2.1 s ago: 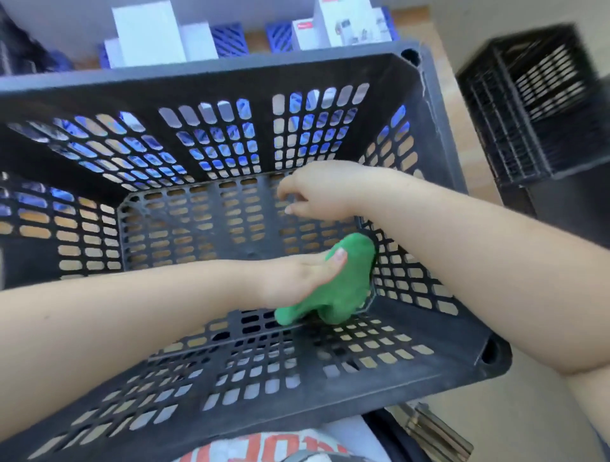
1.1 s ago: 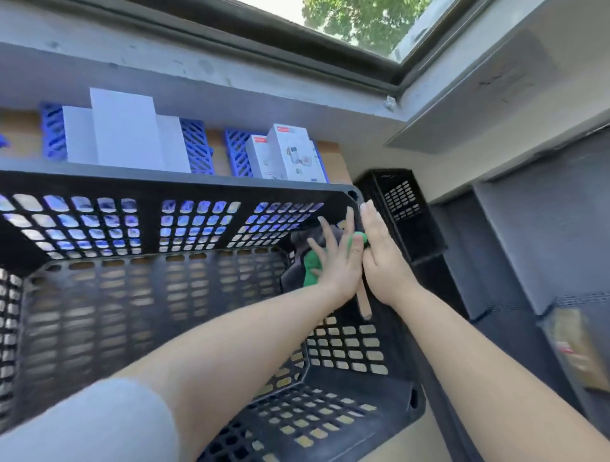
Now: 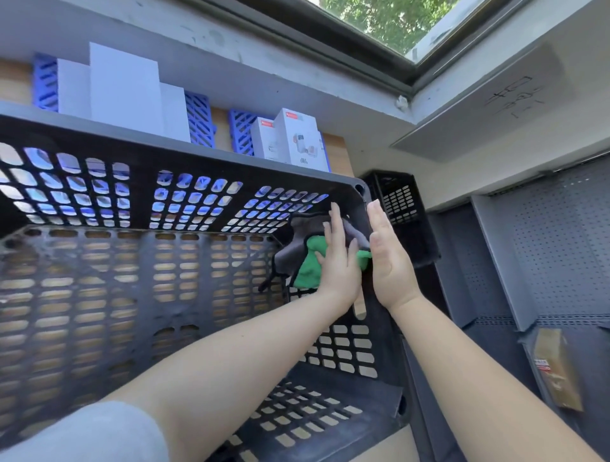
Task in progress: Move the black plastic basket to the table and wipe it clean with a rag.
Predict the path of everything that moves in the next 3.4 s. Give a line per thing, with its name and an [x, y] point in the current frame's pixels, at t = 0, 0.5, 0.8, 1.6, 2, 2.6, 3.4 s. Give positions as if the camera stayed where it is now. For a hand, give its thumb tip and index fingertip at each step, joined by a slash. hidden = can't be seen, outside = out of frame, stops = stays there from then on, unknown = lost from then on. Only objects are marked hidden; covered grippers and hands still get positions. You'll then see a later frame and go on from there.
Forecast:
black plastic basket: [181, 286] [182, 286] [178, 287] [180, 288] [177, 278] [174, 294] [179, 301]
green and grey rag: [313, 255] [318, 251] [329, 266] [320, 316] [305, 267] [334, 297] [335, 285]
left hand: [356, 232]/[335, 202] [337, 253]/[326, 214] [348, 274]/[351, 242] [324, 337]/[345, 315] [315, 270]/[301, 245] [350, 310]/[340, 287] [336, 274]/[344, 246]
right hand: [376, 229]/[372, 204] [372, 231]/[371, 206] [372, 230]/[368, 206] [372, 229]/[371, 205] [372, 229]/[370, 204] [367, 230]/[369, 202] [357, 236]/[368, 205]

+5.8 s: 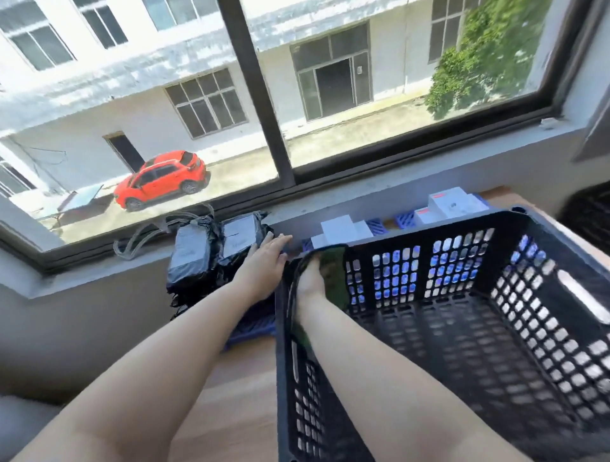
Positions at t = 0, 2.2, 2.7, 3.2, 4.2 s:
black plastic basket: [443, 338] [487, 336] [483, 328] [480, 335] [471, 334]
green and grey rag: [326, 281] [479, 266] [471, 267] [462, 268] [427, 271]
left hand: [282, 253]/[289, 235] [428, 236]/[436, 215] [426, 236]/[433, 215] stops
right hand: [311, 242]/[307, 253] [467, 248]/[481, 251] unknown

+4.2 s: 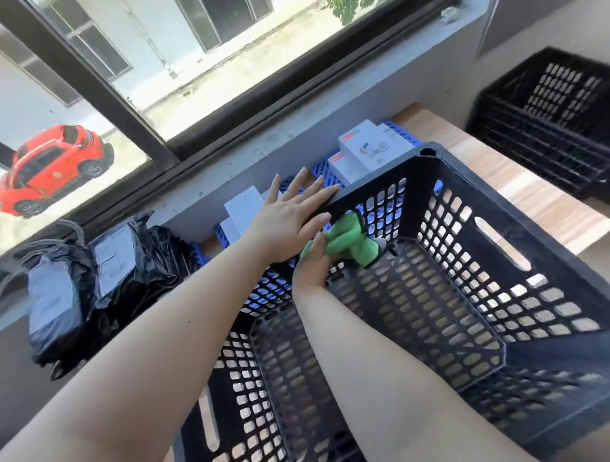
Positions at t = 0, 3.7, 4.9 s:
black plastic basket: [400, 319] [341, 336] [329, 327]
green and grey rag: [347, 241] [269, 316] [212, 332]
left hand: [326, 212]/[335, 184] [190, 328]/[141, 306] [191, 353]/[159, 320]
right hand: [321, 230]/[337, 231] [285, 308]/[280, 316] [186, 357]/[191, 317]

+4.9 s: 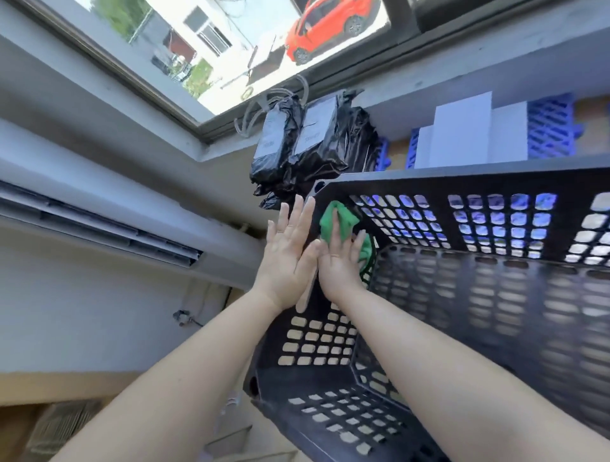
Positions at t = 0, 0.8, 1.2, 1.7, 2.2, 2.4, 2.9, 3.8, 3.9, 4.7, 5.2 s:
black plastic basket: [448, 310] [459, 311] [450, 298] [457, 310] [468, 334] [470, 330] [479, 325] [440, 316] [437, 316] [425, 312] [469, 311]
green and grey rag: [343, 231] [348, 262] [368, 260] [337, 283] [323, 358] [332, 361] [336, 322] [298, 241] [313, 214] [330, 200] [425, 197]
left hand: [315, 238]/[307, 198] [317, 237]/[306, 196] [322, 234]/[307, 197] [323, 240]/[311, 201] [308, 323]/[291, 272] [309, 321]/[284, 267] [287, 305]/[277, 265] [283, 323]/[259, 295] [282, 323]/[258, 293] [321, 217]/[298, 178] [387, 180]/[402, 144]
right hand: [317, 237]/[334, 209] [332, 249]/[346, 233] [349, 252]/[357, 256] [313, 291]/[315, 265] [316, 392]/[299, 384] [330, 393]/[322, 392] [333, 295]/[346, 319] [291, 254]/[294, 239] [301, 227]/[298, 216] [324, 202]/[320, 173] [427, 185]/[433, 154]

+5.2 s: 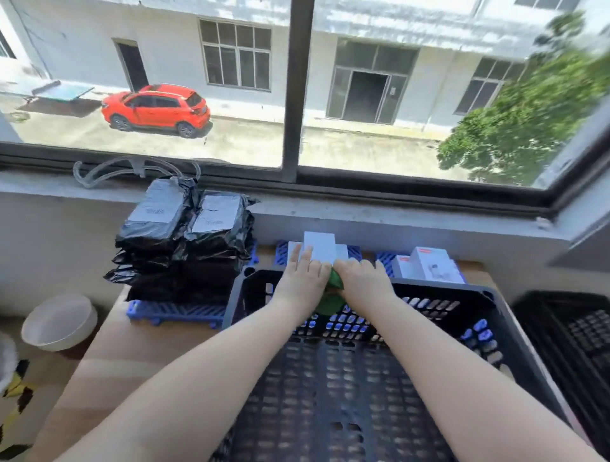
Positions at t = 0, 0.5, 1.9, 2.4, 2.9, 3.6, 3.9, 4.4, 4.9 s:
black plastic basket: [367, 376] [370, 381] [382, 373] [386, 378] [390, 385] [362, 383] [353, 398] [380, 455] outside
green and grey rag: [331, 293] [403, 287] [547, 427] outside outside outside outside outside outside
left hand: [312, 277]/[323, 254] [410, 307]/[392, 268] [572, 446]/[586, 404] outside outside outside outside outside outside
right hand: [334, 285]/[337, 266] [403, 293]/[408, 265] [552, 429]/[606, 422] outside outside outside outside outside outside

